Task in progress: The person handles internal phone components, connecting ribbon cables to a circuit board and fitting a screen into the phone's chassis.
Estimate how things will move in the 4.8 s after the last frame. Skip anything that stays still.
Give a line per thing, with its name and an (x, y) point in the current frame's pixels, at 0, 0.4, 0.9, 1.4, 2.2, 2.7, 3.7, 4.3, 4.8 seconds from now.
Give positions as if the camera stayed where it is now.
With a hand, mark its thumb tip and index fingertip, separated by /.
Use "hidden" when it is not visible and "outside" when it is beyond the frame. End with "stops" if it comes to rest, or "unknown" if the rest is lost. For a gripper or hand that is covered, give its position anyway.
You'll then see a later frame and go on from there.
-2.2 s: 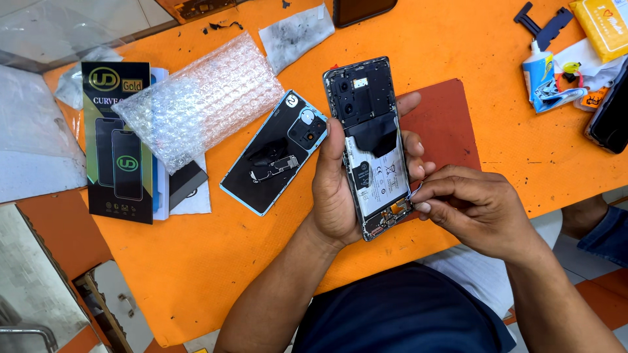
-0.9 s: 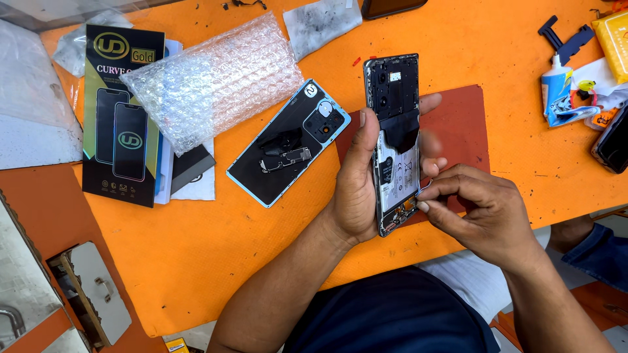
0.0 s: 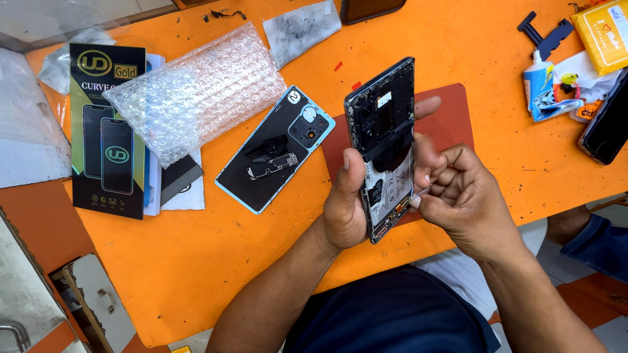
opened smartphone chassis with exposed battery: (384, 148) (378, 150) (387, 153) (390, 152) (385, 154) (389, 154) (383, 155) (380, 153) (370, 153)
left hand: (340, 153)/(424, 116) (334, 158)/(424, 111) (336, 153)/(433, 120) (385, 160)/(439, 120) (373, 146)/(437, 119) (380, 155)/(443, 121) (360, 145)/(439, 126) (361, 141)/(436, 121) (349, 148)/(423, 118)
right hand: (415, 199)/(431, 170) (416, 198)/(431, 172) (419, 206)/(432, 172) (419, 208)/(430, 171) (419, 213)/(431, 174) (416, 214)/(430, 177) (416, 220)/(426, 176) (408, 211)/(423, 175) (427, 212)/(440, 163)

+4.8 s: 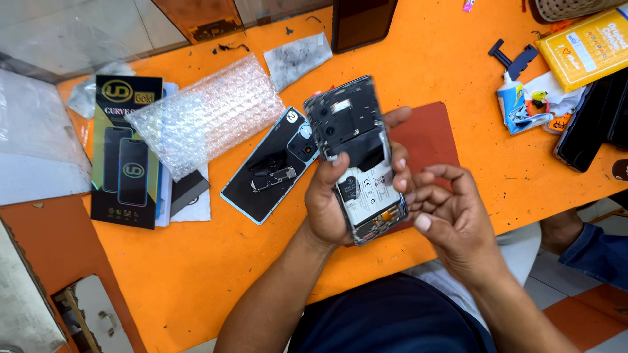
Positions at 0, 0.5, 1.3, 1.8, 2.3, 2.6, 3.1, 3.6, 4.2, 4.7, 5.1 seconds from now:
opened smartphone chassis with exposed battery: (358, 160) (410, 171) (389, 188) stops
left hand: (339, 155)/(405, 128) (375, 234)/(362, 110) (383, 176)/(363, 160) (380, 176)/(361, 160) (381, 178)/(363, 161) (381, 177)/(363, 161) (381, 176)/(362, 161) (372, 148)/(360, 151) stops
right hand: (417, 216)/(427, 171) (454, 181)/(459, 145) (396, 164)/(387, 130) (392, 168)/(388, 126) (389, 147)/(395, 136) (389, 147)/(392, 137) (392, 150)/(396, 138) (398, 174)/(388, 160) (386, 151)/(384, 138) (387, 147)/(383, 140) (385, 141)/(385, 134)

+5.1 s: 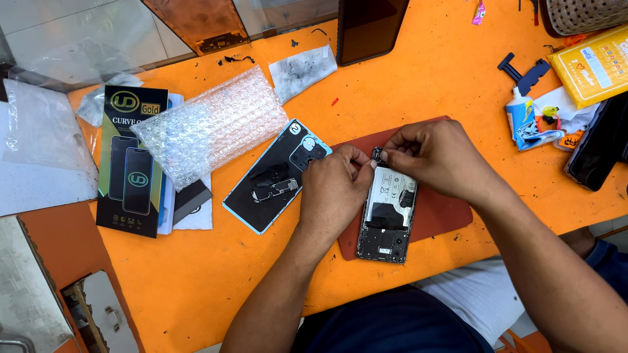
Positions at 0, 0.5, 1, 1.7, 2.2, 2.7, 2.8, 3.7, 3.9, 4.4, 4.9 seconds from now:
right hand: (390, 156)/(390, 150) (390, 163)/(390, 156) (397, 171)/(395, 158) (390, 171)/(386, 155) (389, 163)/(387, 143) (385, 161)/(385, 145) (387, 162)/(385, 146) (388, 159)/(392, 136) (386, 161)/(393, 134) (388, 165)/(393, 136) (388, 163)/(393, 139)

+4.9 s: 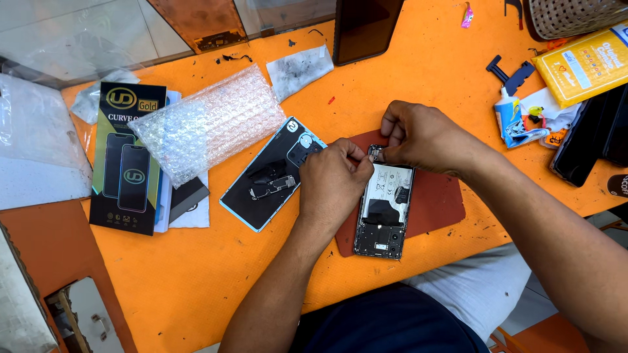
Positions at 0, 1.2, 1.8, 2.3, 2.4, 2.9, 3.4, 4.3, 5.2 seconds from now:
right hand: (385, 161)/(389, 138) (398, 170)/(398, 156) (386, 161)/(397, 163) (387, 163)/(393, 159) (386, 161)/(393, 159) (386, 166)/(395, 162) (381, 164)/(392, 159) (391, 163)/(398, 159) (395, 167)/(393, 157)

